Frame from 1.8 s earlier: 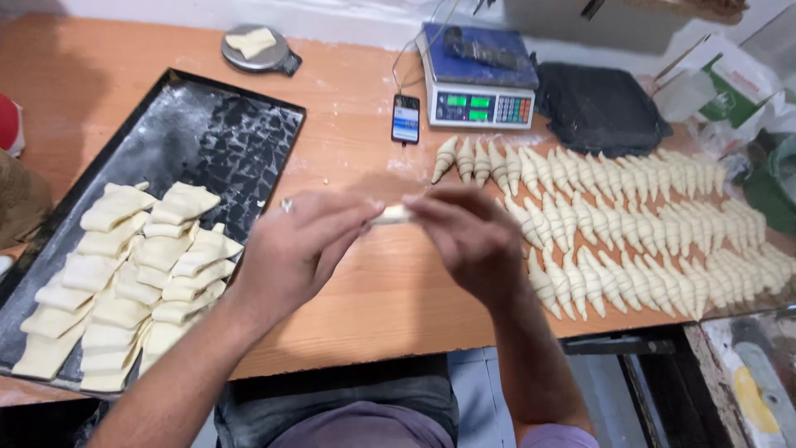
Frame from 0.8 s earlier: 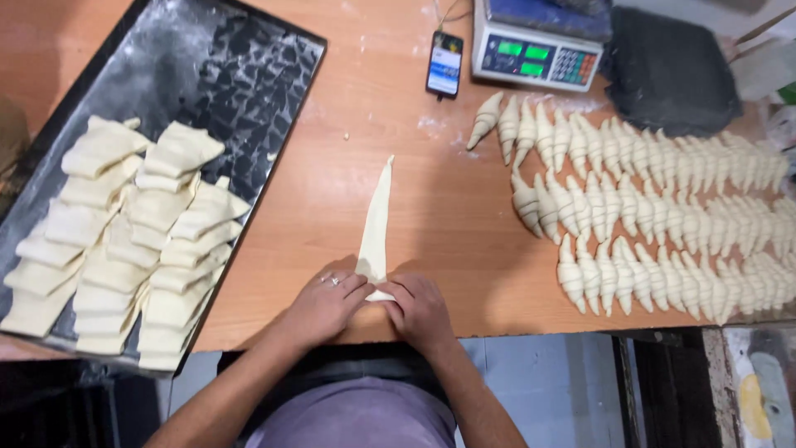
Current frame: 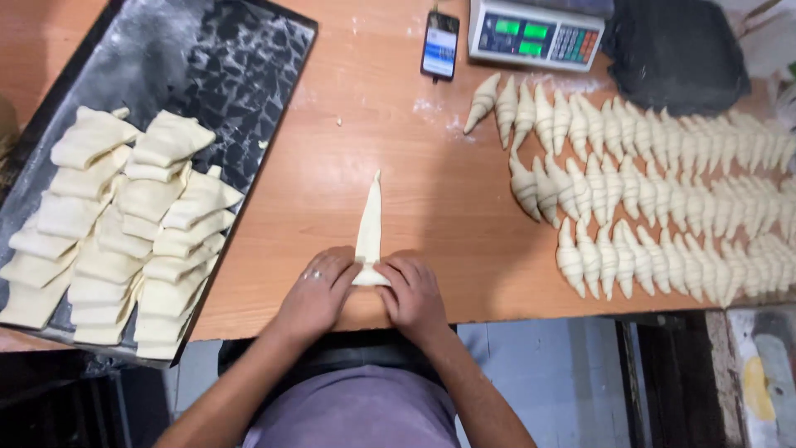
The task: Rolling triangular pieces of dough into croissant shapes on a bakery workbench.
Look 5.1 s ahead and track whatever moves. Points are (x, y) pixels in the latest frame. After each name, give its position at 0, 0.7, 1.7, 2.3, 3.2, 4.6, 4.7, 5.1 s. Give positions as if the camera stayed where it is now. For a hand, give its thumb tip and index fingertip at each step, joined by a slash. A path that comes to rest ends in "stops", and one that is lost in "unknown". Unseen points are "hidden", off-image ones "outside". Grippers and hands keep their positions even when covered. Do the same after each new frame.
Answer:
dough triangle / croissant: (369, 255) (368, 259) (368, 262) (375, 296) (419, 274) (538, 262) stops
dough triangle / croissant: (172, 139) (172, 139) (172, 139) (172, 139) (172, 139) (170, 130) (200, 162) (308, 254)
left hand: (351, 294)/(356, 264) (356, 278)/(359, 257) (366, 300)/(359, 246) (358, 330)/(366, 296) (433, 267)/(424, 251) (252, 271)/(253, 270) (217, 250)/(239, 241) (251, 258)/(312, 242)
right hand: (376, 293)/(379, 269) (380, 280)/(384, 258) (358, 295)/(376, 241) (364, 261)/(384, 249) (445, 273)/(431, 258) (158, 134)/(163, 99) (198, 158)/(198, 117) (295, 292)/(276, 276)

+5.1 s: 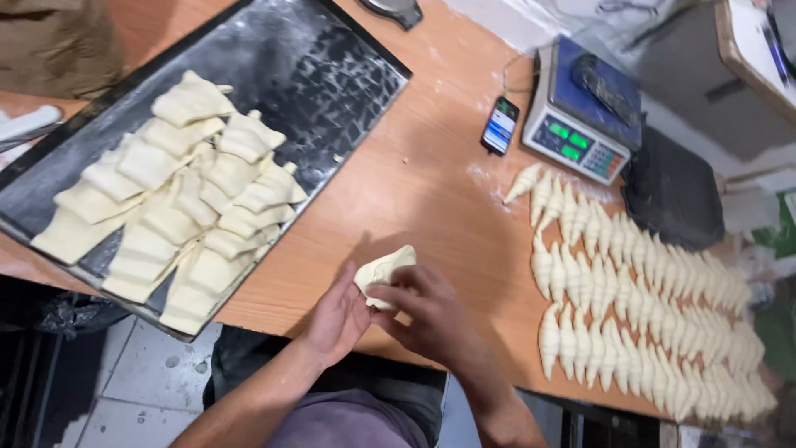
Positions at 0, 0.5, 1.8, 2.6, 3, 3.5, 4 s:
dough triangle / croissant: (383, 273) (392, 294) (393, 321) (402, 330) (391, 290) (510, 366) (537, 293)
left hand: (340, 261)/(394, 263) (378, 292)/(396, 295) (394, 305)/(391, 292) (414, 286)/(388, 280) (381, 263)/(374, 233) (544, 410)/(549, 374) (590, 289)/(608, 269)
right hand: (382, 304)/(377, 285) (401, 331)/(396, 312) (513, 327)/(513, 315) (450, 369)/(451, 380) (509, 332)/(514, 326) (536, 398)/(554, 378) (621, 292)/(638, 271)

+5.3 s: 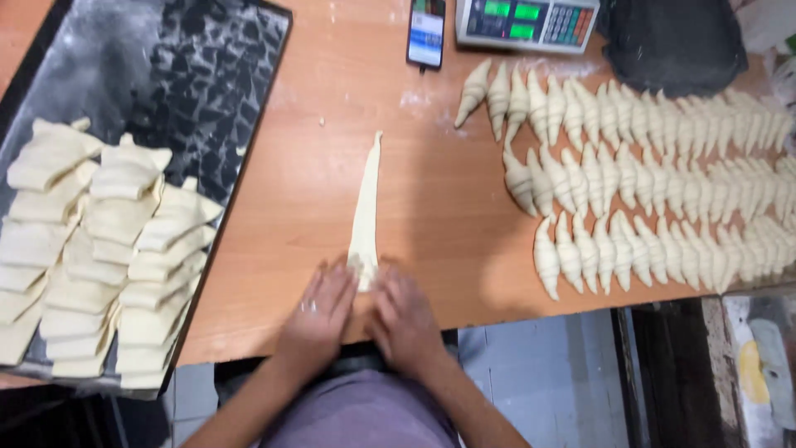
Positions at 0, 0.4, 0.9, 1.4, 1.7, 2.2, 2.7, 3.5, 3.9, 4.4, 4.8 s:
dough triangle / croissant: (364, 236) (361, 229) (364, 227) (361, 261) (367, 233) (364, 269) (367, 255) (362, 220) (397, 231) (489, 130) (489, 177)
dough triangle / croissant: (182, 214) (182, 214) (182, 214) (182, 214) (182, 214) (182, 214) (182, 214) (182, 214) (182, 214) (182, 214) (166, 206)
left hand: (344, 309)/(348, 276) (353, 262)/(343, 224) (363, 289)/(350, 235) (346, 288)/(349, 265) (369, 269)/(352, 211) (337, 302)/(345, 264) (360, 276)/(357, 246) (413, 196)/(378, 159) (413, 249)/(400, 226) (259, 301)/(244, 280) (258, 308)/(248, 291)
right hand: (372, 308)/(378, 274) (360, 268)/(374, 224) (357, 284)/(375, 233) (376, 289)/(379, 266) (358, 263)/(381, 210) (371, 314)/(379, 279) (372, 282)/(378, 250) (434, 269)/(442, 266) (423, 274)/(410, 255) (460, 155)/(492, 119) (136, 270)/(113, 259)

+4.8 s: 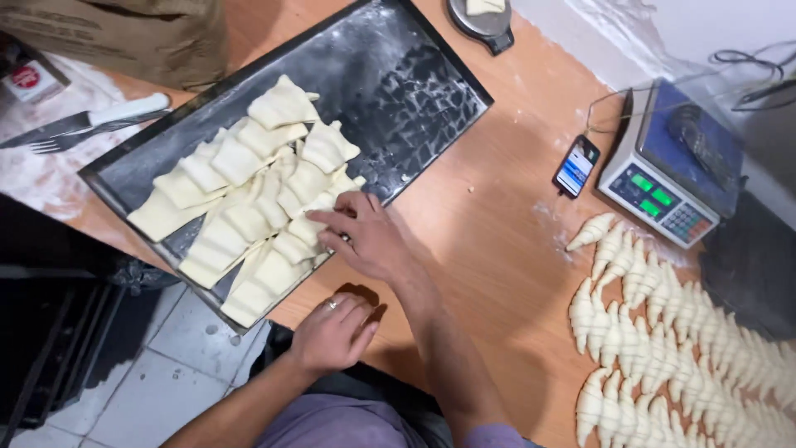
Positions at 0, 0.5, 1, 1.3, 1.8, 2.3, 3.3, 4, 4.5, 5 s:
dough triangle / croissant: (338, 194) (375, 174) (427, 294) (430, 310) (438, 343) (423, 367) (509, 389) (563, 338) (466, 302) (457, 310)
left hand: (372, 321)/(373, 303) (366, 297)/(367, 299) (401, 273)/(439, 274) (417, 301)/(431, 308) (469, 356)/(461, 338) (491, 353)/(457, 339) outside/(595, 447) (613, 397)/(645, 398) (433, 397)/(455, 355) (442, 352)/(453, 341)
right hand: (321, 237)/(314, 219) (382, 170)/(387, 169) (437, 327)/(440, 304) (435, 346)/(438, 341) (506, 356)/(496, 341) (449, 381)/(438, 382) (536, 439)/outside (648, 413)/(671, 406) (437, 394)/(467, 361) (454, 364)/(467, 351)

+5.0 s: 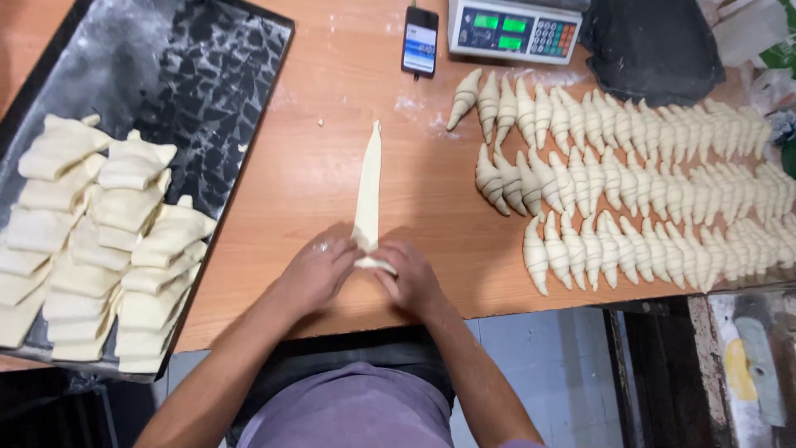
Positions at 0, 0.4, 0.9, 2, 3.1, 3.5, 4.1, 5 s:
dough triangle / croissant: (367, 224) (369, 215) (367, 239) (366, 228) (363, 268) (358, 271) (385, 254) (511, 256)
left hand: (350, 269)/(360, 253) (364, 273)/(359, 222) (349, 294)/(357, 261) (365, 249)/(355, 194) (352, 280)/(354, 254) (402, 287)/(378, 233) (387, 270)/(373, 256) (268, 299)/(257, 292)
right hand: (371, 271)/(376, 253) (358, 266)/(377, 219) (372, 294)/(377, 263) (356, 245)/(382, 197) (372, 273)/(373, 254) (400, 217)/(413, 219) (430, 302)/(427, 290) (212, 255)/(186, 237)

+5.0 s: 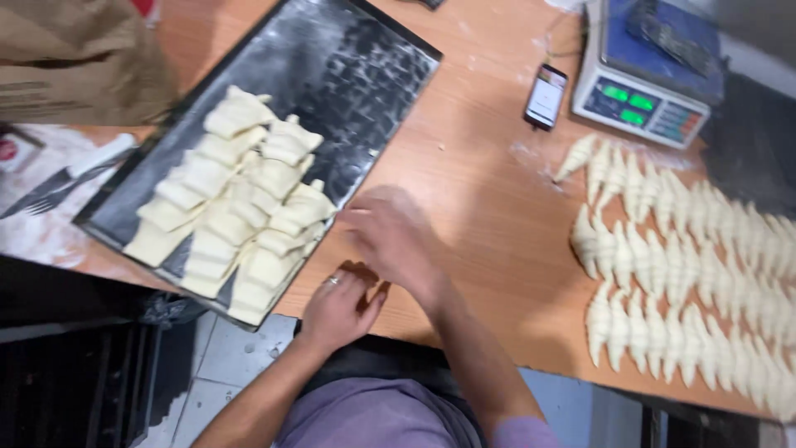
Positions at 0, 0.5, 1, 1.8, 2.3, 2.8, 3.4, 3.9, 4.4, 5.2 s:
dough triangle / croissant: (302, 208) (321, 176) (411, 245) (436, 288) (411, 302) (415, 272) (534, 353) (554, 273) (462, 251) (455, 265)
left hand: (383, 291)/(375, 282) (375, 278)/(364, 276) (356, 223)/(415, 220) (454, 288)/(458, 284) (444, 255)/(422, 248) (416, 246)/(418, 219) (591, 438)/(611, 389) (630, 301)/(652, 279) (435, 315)/(450, 291) (433, 340)/(450, 308)
right hand: (351, 237)/(338, 216) (316, 191)/(331, 165) (430, 256)/(434, 236) (490, 304)/(484, 273) (435, 334)/(434, 340) (536, 322)/(565, 312) (593, 413)/(633, 384) (650, 290)/(677, 280) (463, 328)/(467, 302) (451, 344)/(467, 315)

